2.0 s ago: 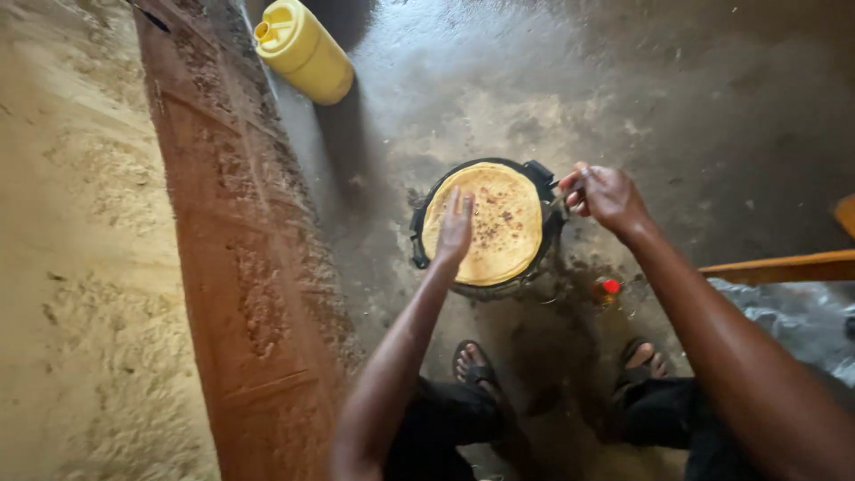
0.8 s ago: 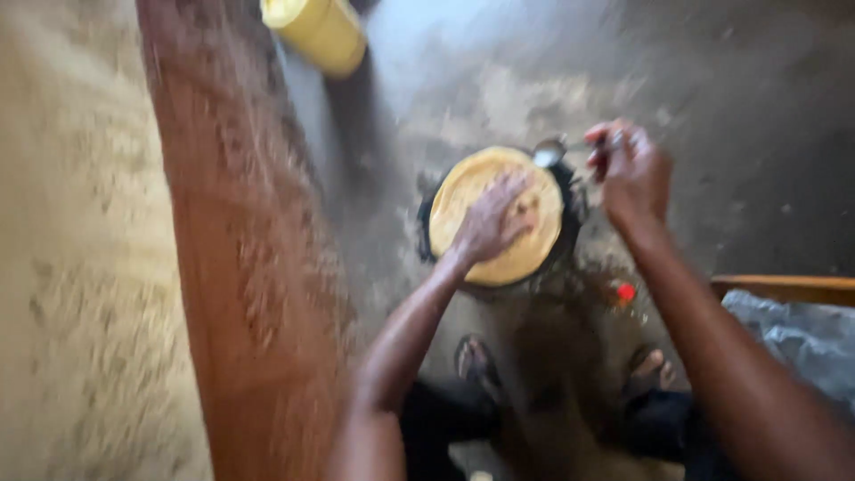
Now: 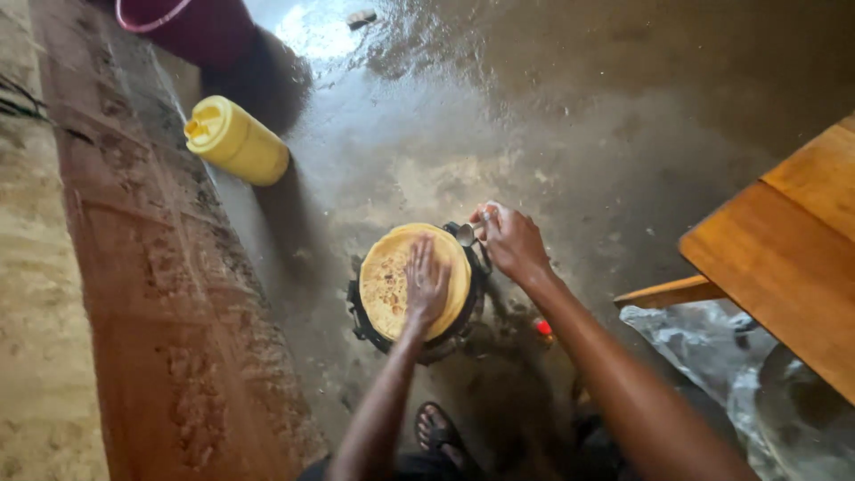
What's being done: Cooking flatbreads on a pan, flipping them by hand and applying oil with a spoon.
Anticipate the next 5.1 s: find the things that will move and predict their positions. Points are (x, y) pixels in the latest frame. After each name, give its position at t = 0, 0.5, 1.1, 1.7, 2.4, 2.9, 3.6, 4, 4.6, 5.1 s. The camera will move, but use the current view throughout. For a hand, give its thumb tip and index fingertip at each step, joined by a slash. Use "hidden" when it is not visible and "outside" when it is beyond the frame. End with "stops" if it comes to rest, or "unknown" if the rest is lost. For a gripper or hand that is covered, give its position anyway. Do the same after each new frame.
single flatbread: hidden hidden hidden hidden hidden hidden hidden (423, 285) (423, 285) (440, 275)
metal spoon: (472, 230) (480, 254) (469, 248) (476, 251) (484, 248) (427, 250) (464, 253) (409, 264) (481, 255) (470, 270)
left hand: (453, 265)/(433, 237) (458, 277)/(442, 242) (463, 277)/(441, 244) (453, 278)/(436, 246) (417, 261)/(401, 254) (367, 270)/(388, 269) (427, 256)/(427, 250) (400, 269)/(396, 264) (415, 271)/(413, 262) (414, 270)/(411, 261)
right hand: (486, 207)/(474, 221) (478, 236)/(481, 245) (479, 225)/(474, 241) (469, 221)/(471, 238) (492, 218)/(488, 239) (453, 232)/(439, 245) (478, 221)/(469, 243) (426, 247)/(419, 257) (488, 231)/(484, 248) (476, 286)/(484, 288)

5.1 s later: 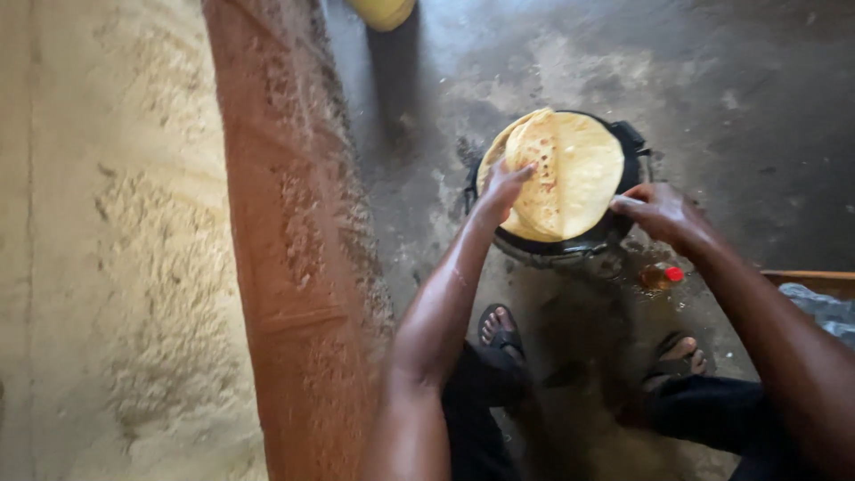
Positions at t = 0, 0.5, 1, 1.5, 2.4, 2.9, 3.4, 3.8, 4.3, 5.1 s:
stack of flatbreads: (525, 174) (477, 176) (450, 190) (532, 170) (536, 191) (530, 189) (540, 184) (545, 177) (551, 187) (523, 178)
single flatbread: (588, 174) (545, 177) (542, 189) hidden hidden hidden hidden hidden hidden hidden
metal spoon: (623, 181) (600, 193) (579, 204) (611, 186) (631, 164) (649, 132) (651, 150) (652, 144) (640, 170) (694, 291)
left hand: (539, 163)/(536, 154) (474, 167)/(464, 147) (437, 168)/(447, 152) (535, 230)/(555, 200) (545, 227)/(546, 204) (569, 162)/(544, 140) (582, 183)/(568, 149) (587, 189)/(580, 155) (538, 160)/(539, 157) (532, 171)/(532, 163)
right hand: (614, 201)/(616, 208) (593, 176)/(597, 174) (621, 217)/(602, 204) (636, 194)/(625, 189) (649, 176)/(641, 174) (667, 154)/(651, 148) (678, 115)/(657, 138) (681, 122)/(657, 137) (672, 147)/(644, 157) (693, 287)/(707, 274)

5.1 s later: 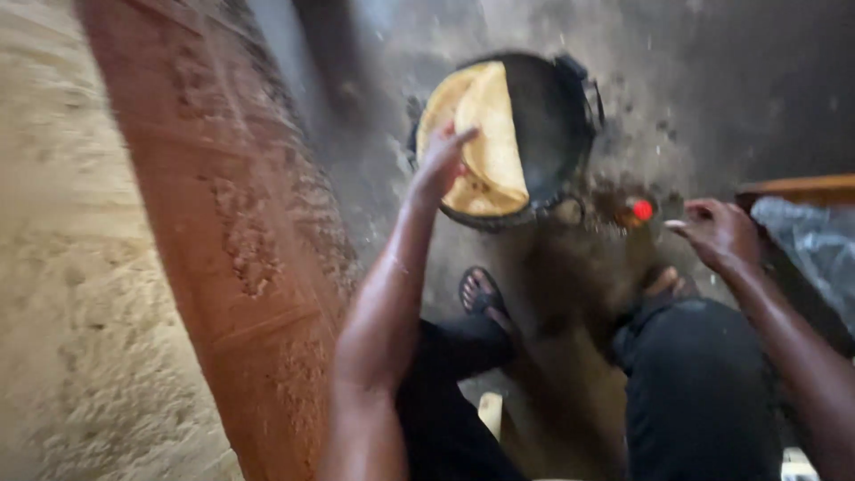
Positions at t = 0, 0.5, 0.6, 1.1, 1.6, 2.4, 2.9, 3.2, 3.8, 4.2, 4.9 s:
stack of flatbreads: (474, 139) (482, 135) (483, 137) (480, 144) (484, 148) (492, 141) (493, 137) (494, 133) (490, 128) (498, 127) (503, 121)
metal spoon: (676, 224) (714, 179) (724, 167) (798, 79) (801, 80) (699, 83) (712, 94) (722, 94) (749, 173) (708, 210) hidden
oil bottle with red cap: (632, 212) (626, 189) (634, 185) (624, 108) (601, 161) (584, 75) (590, 80) (608, 78) (666, 121) (632, 202) (641, 203)
left hand: (480, 129)/(482, 120) (491, 125)/(480, 113) (491, 125)/(480, 113) (498, 132)/(500, 116) (500, 128)/(507, 114) (544, 145)/(549, 114) (543, 134)/(536, 87) (542, 131)/(532, 91) (544, 108)/(520, 72) (547, 113)/(527, 67) (554, 127)/(536, 77)
right hand: (674, 221)/(689, 204) (608, 216)/(627, 186) (611, 204)/(636, 183) (623, 137)/(656, 94) (634, 173)/(655, 117) (545, 130)/(570, 88) (564, 130)/(599, 59) (575, 124)/(615, 45) (634, 144)/(674, 111) (614, 207)/(630, 180) (640, 206)/(652, 187)

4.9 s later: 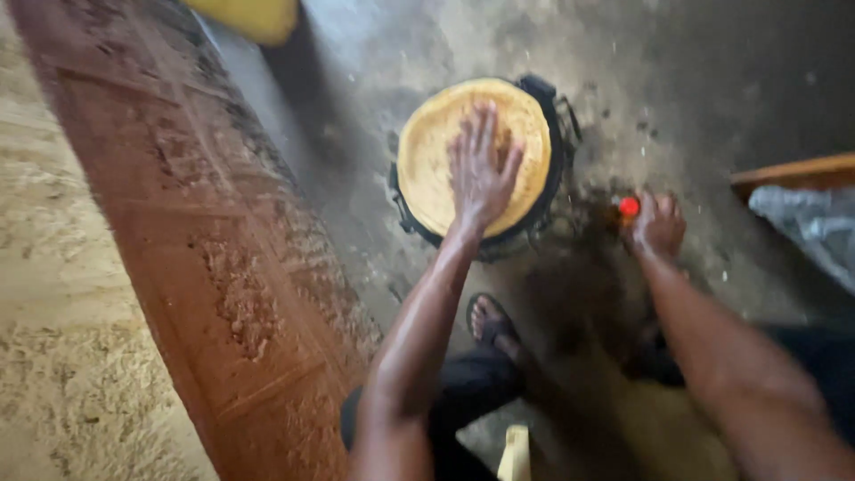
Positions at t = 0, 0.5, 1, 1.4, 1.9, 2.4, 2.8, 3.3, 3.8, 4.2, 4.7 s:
stack of flatbreads: (474, 158) (466, 159) (465, 174) (461, 162) (465, 163) (461, 163) (464, 162) (467, 157) (476, 167) stops
metal spoon: hidden hidden hidden hidden (540, 86) (533, 107) (555, 112) (554, 116) (561, 125) (554, 109) (591, 111)
left hand: (526, 158)/(500, 112) (519, 158)/(502, 114) (515, 149)/(486, 116) (500, 143)/(475, 111) (518, 149)/(507, 108) (525, 155)/(509, 108) (519, 154)/(501, 111) (513, 138)/(483, 103) (527, 165)/(509, 122) (498, 138)/(471, 117) (433, 128)/(454, 117)
right hand: (629, 217)/(637, 196) (709, 148)/(704, 145) (566, 109)/(574, 119) (565, 67)/(562, 83) (552, 67)/(549, 79) (540, 87)/(543, 109) (574, 68)/(563, 101) (564, 77)/(561, 112) (572, 80)/(565, 115) (560, 83)/(553, 105) (602, 81)/(577, 113)

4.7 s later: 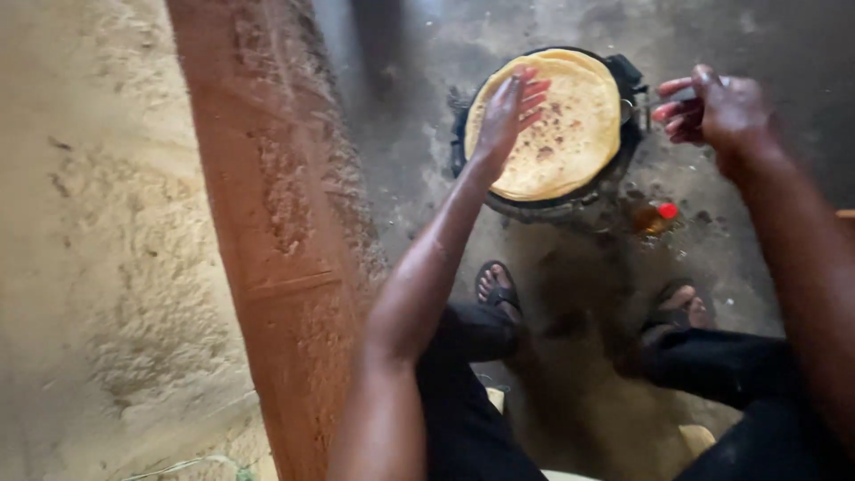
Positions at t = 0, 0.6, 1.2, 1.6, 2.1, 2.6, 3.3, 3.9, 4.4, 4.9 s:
stack of flatbreads: (545, 124) (521, 128) (545, 125) (542, 126) (541, 126) (541, 127) (534, 120) (539, 139) (536, 128) (522, 129)
metal spoon: (672, 98) (636, 49) (651, 76) (630, 121) (632, 119) (648, 99) (659, 75) (646, 113) (645, 108) (642, 106)
left hand: (517, 77)/(535, 75) (516, 108)/(516, 104) (575, 103)/(561, 100) (588, 116)/(577, 108) (591, 124)/(583, 105) (575, 130)/(576, 100) (587, 127)/(574, 84) (590, 134)/(576, 91) (593, 135)/(588, 89) (580, 119)/(561, 82)
right hand: (693, 70)/(658, 97) (694, 34)/(649, 45) (682, 61)/(657, 70) (667, 82)/(644, 105) (665, 77)/(640, 104) (685, 60)/(658, 82) (697, 35)/(672, 61) (676, 64)/(658, 96) (673, 70)/(654, 98) (660, 70)/(641, 103)

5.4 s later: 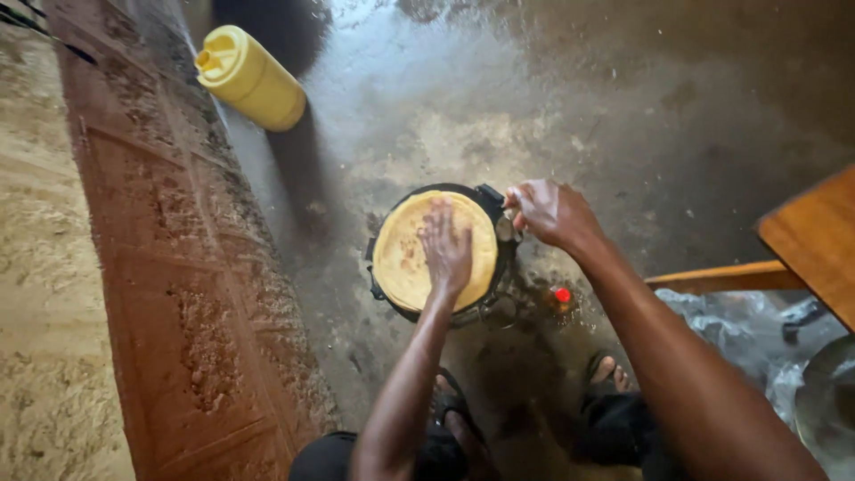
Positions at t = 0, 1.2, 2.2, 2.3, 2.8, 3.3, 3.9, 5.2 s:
stack of flatbreads: (434, 251) (435, 244) (434, 238) (443, 247) (417, 247) (440, 243) stops
metal spoon: (508, 222) (508, 217) (508, 227) (516, 220) (448, 213) (496, 189) (511, 183) (520, 221)
left hand: (474, 228)/(452, 200) (479, 240)/(469, 207) (460, 223)/(437, 205) (457, 218)/(432, 211) (386, 230)/(407, 229) (447, 222)/(445, 223) (458, 230)/(442, 220) (441, 217)/(433, 212)
right hand: (512, 194)/(507, 211) (508, 194)/(506, 213) (523, 193)/(517, 212) (527, 188)/(518, 208) (485, 198)/(464, 209) (516, 163)/(504, 180) (536, 153)/(519, 173) (535, 186)/(525, 207)

